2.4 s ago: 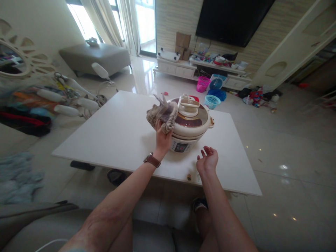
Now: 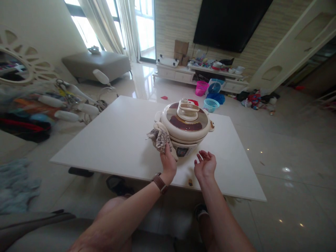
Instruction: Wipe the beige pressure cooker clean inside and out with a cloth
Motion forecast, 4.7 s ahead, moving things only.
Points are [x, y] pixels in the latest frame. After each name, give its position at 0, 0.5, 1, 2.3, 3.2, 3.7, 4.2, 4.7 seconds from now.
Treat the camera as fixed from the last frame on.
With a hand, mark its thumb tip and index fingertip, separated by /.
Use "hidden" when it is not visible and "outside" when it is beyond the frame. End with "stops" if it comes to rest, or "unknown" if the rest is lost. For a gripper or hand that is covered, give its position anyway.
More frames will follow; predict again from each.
patterned beige-brown cloth: [161, 138] [164, 119] [177, 126] hidden [161, 141] [157, 132] [165, 128] [175, 122]
left hand: [166, 143]/[166, 137] [174, 129]/[174, 123] [187, 141]/[187, 128] unknown
right hand: [208, 153]/[204, 153] [207, 154]/[205, 153] [210, 156]/[208, 155] [210, 153]/[206, 151] [213, 154]/[209, 152] [213, 154]/[209, 152] [214, 154]/[209, 152] [218, 156]/[214, 154]

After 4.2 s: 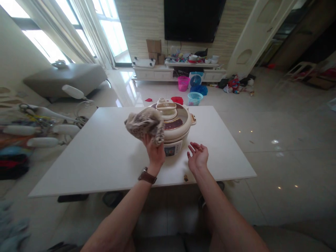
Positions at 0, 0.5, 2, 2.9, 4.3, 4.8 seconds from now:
patterned beige-brown cloth: [147, 132] [154, 124] [150, 134] [178, 156] [131, 136] [137, 133]
right hand: [200, 145]/[196, 144] [205, 146]/[200, 145] [210, 144]/[204, 143] [215, 144]/[209, 143] [206, 143]/[199, 142] [206, 144]/[200, 143]

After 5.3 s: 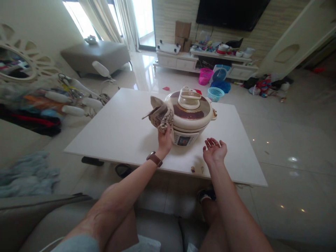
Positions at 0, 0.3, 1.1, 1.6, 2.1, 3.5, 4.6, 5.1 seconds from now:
patterned beige-brown cloth: [161, 115] [159, 111] [183, 117] [159, 113] [161, 125] [163, 135] hidden hidden
beige pressure cooker: [188, 117] [188, 117] [188, 117] [188, 117] [188, 117] [188, 117] [183, 112] [182, 113]
left hand: [168, 124]/[168, 120] [170, 121]/[171, 115] [192, 137]/[195, 128] [164, 121]/[164, 116] [167, 129]/[168, 125] [164, 135]/[166, 132] unknown
right hand: [219, 141]/[213, 139] [217, 140]/[210, 139] [230, 142]/[223, 140] [228, 142]/[221, 140] [226, 141]/[219, 139] [223, 138]/[217, 135] [230, 125]/[220, 119] [229, 134]/[221, 127]

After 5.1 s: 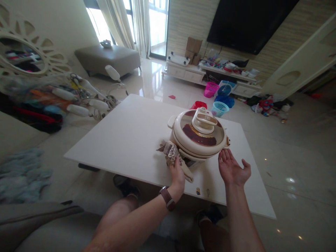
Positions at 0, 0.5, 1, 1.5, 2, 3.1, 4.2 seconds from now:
patterned beige-brown cloth: hidden hidden [175, 161] [174, 147] [178, 154] [172, 147] [172, 138]
beige pressure cooker: [198, 137] [200, 140] [200, 139] [204, 136] [204, 136] [202, 136] [206, 139]
right hand: [242, 161]/[232, 150] [241, 159]/[233, 151] [242, 159]/[235, 150] [238, 160]/[232, 152] [240, 157]/[232, 148] [225, 159]/[221, 155] [208, 158]/[210, 159]

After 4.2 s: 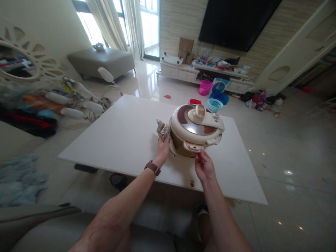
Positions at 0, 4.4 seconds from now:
patterned beige-brown cloth: [164, 133] [183, 156]
left hand: [169, 134]/[169, 133] [186, 157]/[186, 155]
right hand: [199, 150]/[201, 151] [213, 152]/[212, 151]

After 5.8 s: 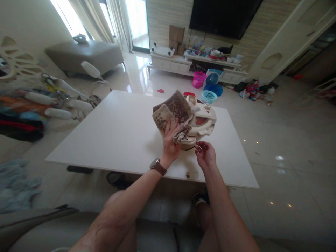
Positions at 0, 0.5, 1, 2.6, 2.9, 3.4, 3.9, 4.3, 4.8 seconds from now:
patterned beige-brown cloth: [173, 116] [156, 121] [179, 117] [158, 129] [161, 124] [159, 123] [158, 123] [183, 121] [157, 121]
left hand: [182, 135]/[182, 124] [159, 121]/[160, 117] [189, 135]/[189, 124] [163, 130]/[162, 125] [173, 132]/[173, 127] unknown
right hand: [202, 143]/[202, 143] [204, 143]/[203, 143] [211, 145]/[211, 145] [206, 144]/[206, 144] stops

